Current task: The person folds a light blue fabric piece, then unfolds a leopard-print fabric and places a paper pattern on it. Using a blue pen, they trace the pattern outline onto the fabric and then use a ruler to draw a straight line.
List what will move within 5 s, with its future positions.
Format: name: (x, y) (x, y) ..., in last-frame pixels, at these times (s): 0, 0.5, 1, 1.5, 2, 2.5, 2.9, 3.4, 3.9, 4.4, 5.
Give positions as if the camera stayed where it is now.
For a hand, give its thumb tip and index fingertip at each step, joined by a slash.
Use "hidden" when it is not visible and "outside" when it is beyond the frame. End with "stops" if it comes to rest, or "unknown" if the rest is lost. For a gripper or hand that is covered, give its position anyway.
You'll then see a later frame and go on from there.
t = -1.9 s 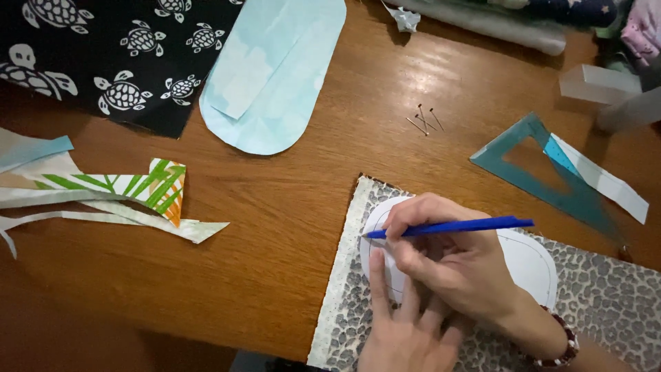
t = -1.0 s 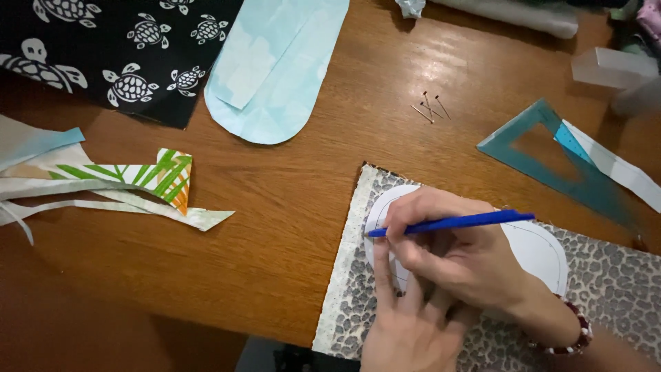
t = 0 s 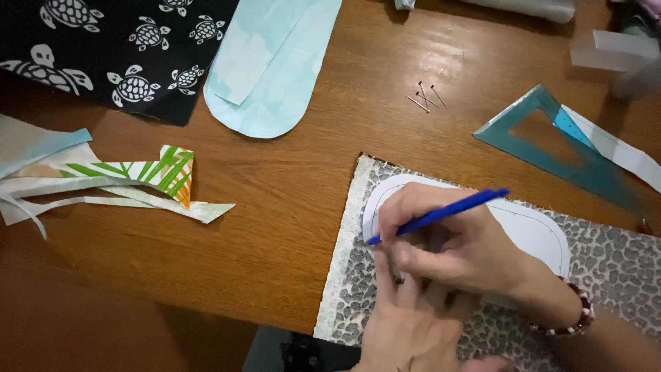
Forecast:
blue pen: (438, 215) (438, 213) (509, 150) (533, 146) (455, 170) (453, 171) (459, 162) (463, 161) (476, 153) (487, 148) (500, 155)
left hand: (504, 367)/(478, 271) (502, 368)/(481, 275) (524, 368)/(489, 259) (522, 345)/(455, 205) (514, 339)/(451, 221) (509, 337)/(451, 221) (509, 337)/(457, 219) (509, 338)/(460, 215) (509, 336)/(460, 213) (509, 336)/(461, 204) (508, 337)/(465, 207)
right hand: (390, 244)/(388, 243) (393, 241)/(391, 240) (445, 165)/(459, 155) (467, 160)/(474, 151) (407, 192)/(414, 174) (403, 197)/(410, 179) (410, 181)/(421, 168) (414, 181)/(425, 163) (423, 171)/(434, 159) (435, 169)/(447, 156) (457, 177)/(464, 167)

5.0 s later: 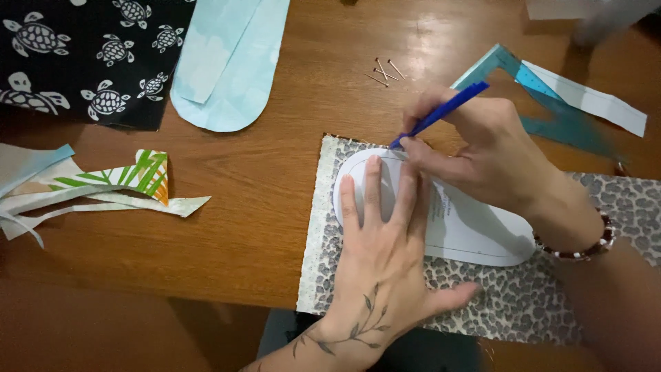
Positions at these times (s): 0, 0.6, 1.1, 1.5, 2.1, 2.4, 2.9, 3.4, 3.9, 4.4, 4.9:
blue pen: (439, 114) (455, 122) (483, 126) (498, 130) (500, 130) (511, 130) (519, 134) (548, 134) (577, 142) (600, 157) (610, 168)
left hand: (480, 290)/(422, 171) (490, 292)/(435, 174) (494, 296)/(435, 173) (504, 290)/(438, 173) (525, 290)/(464, 176) (530, 291)/(473, 179) (531, 292)/(492, 183) (539, 291)/(508, 180) (544, 293)/(517, 182) (514, 238)/(528, 182) (510, 249)/(527, 185)
right hand: (404, 141)/(408, 130) (424, 153)/(427, 136) (449, 156)/(450, 138) (465, 160)/(468, 144) (466, 154)/(468, 139) (476, 157)/(478, 143) (489, 163)/(492, 143) (509, 164)/(513, 147) (534, 169)/(540, 149) (556, 182)/(563, 161) (563, 192)/(571, 173)

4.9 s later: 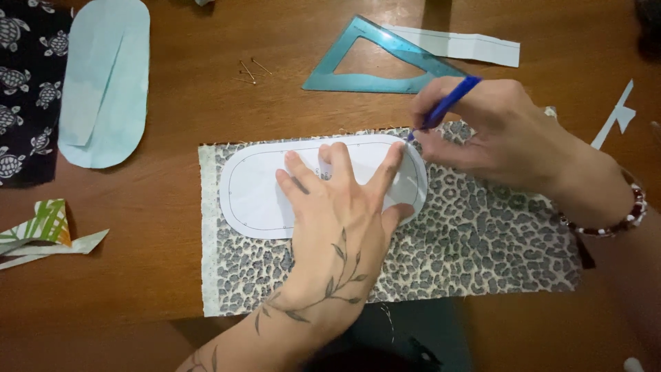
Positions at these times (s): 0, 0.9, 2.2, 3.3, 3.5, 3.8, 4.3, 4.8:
blue pen: (443, 107) (479, 131) (428, 155) (553, 175) (499, 176) (500, 176) (493, 189) (478, 207)
left hand: (405, 207)/(396, 142) (411, 207)/(394, 139) (382, 200)/(375, 142) (349, 217)/(402, 200) (346, 218)/(399, 199) (345, 218)/(395, 200) stops
right hand: (414, 142)/(411, 122) (435, 163)/(439, 145) (413, 213)/(419, 183) (480, 176)/(471, 171) (448, 183)/(443, 180) (443, 179)/(441, 179) (438, 196)/(435, 194) (425, 210)/(421, 210)

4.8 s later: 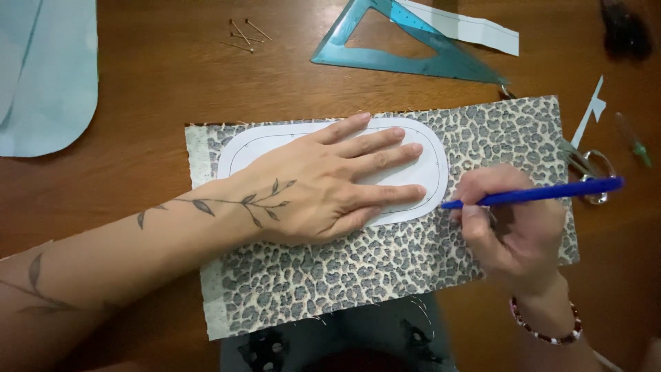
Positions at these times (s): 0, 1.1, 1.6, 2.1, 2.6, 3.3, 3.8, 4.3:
blue pen: (532, 194) (490, 221) (473, 223) (445, 229) (439, 233) (403, 248) (358, 263) (347, 264)
left hand: (385, 212)/(429, 190) (380, 215)/(425, 191) (382, 217)/(426, 191) (381, 209)/(407, 181) (380, 210)/(415, 176) (377, 211)/(389, 192) (369, 212)/(383, 201) (377, 202)/(404, 189)
right hand: (470, 199)/(464, 200) (422, 235)/(423, 223) (400, 242)/(404, 228) (374, 249)/(380, 232) (366, 241)/(367, 238) (332, 254)/(331, 251) (295, 266)/(292, 263) (284, 277)/(278, 265)

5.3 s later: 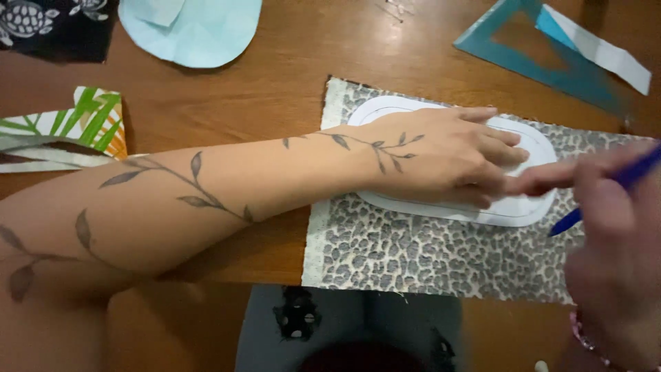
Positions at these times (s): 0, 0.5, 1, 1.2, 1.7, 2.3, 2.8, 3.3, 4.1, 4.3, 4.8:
blue pen: (611, 187) (594, 152) (548, 138) (466, 157) (458, 164) (598, 182) (648, 173) (565, 171) outside outside outside
white oval paper pattern: (450, 161) (450, 161) (450, 161) (450, 161) (450, 161) (450, 161) (450, 161) (449, 164) outside outside (513, 16)
left hand: (499, 206)/(484, 198) (425, 175)/(424, 175) (371, 177)/(399, 162) (386, 169)/(398, 165) (383, 179)/(395, 167) (388, 170)/(404, 152) (419, 183)/(429, 176) (539, 290)/(525, 285) (542, 313)/(539, 285) (545, 314)/(541, 286) (540, 311)/(537, 284)
right hand: (585, 173)/(556, 190) (564, 182)/(544, 189) (456, 184)/(448, 176) (395, 198)/(393, 185) (386, 205)/(383, 191) (533, 137)/(511, 183) (596, 170)/(589, 142) (518, 197)/(549, 125) outside outside outside/(660, 30)

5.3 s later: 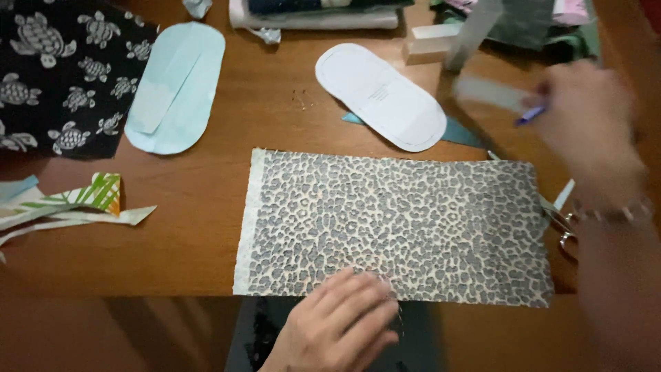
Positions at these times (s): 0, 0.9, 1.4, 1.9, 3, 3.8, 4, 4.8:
blue pen: (532, 114) (379, 274) (480, 259) (490, 258) (481, 255) (479, 252) (481, 253) (438, 276)
white rectangular paper strip: (499, 96) (340, 264) (341, 267) (338, 270) (343, 266) (335, 266) (333, 267) (337, 261)
left hand: (399, 342)/(396, 309) (360, 331)/(335, 270) (377, 334)/(358, 267) outside/(386, 258) (395, 349)/(364, 266) (396, 371)/(382, 253) (383, 366)/(383, 252) (285, 293)/(274, 241)
right hand: (531, 103)/(535, 102) (344, 259)/(346, 248) (465, 243)/(450, 221) (424, 250)/(433, 249) (425, 253)/(435, 251) (417, 254)/(425, 251) (418, 255)/(426, 253) (407, 261)/(397, 268)

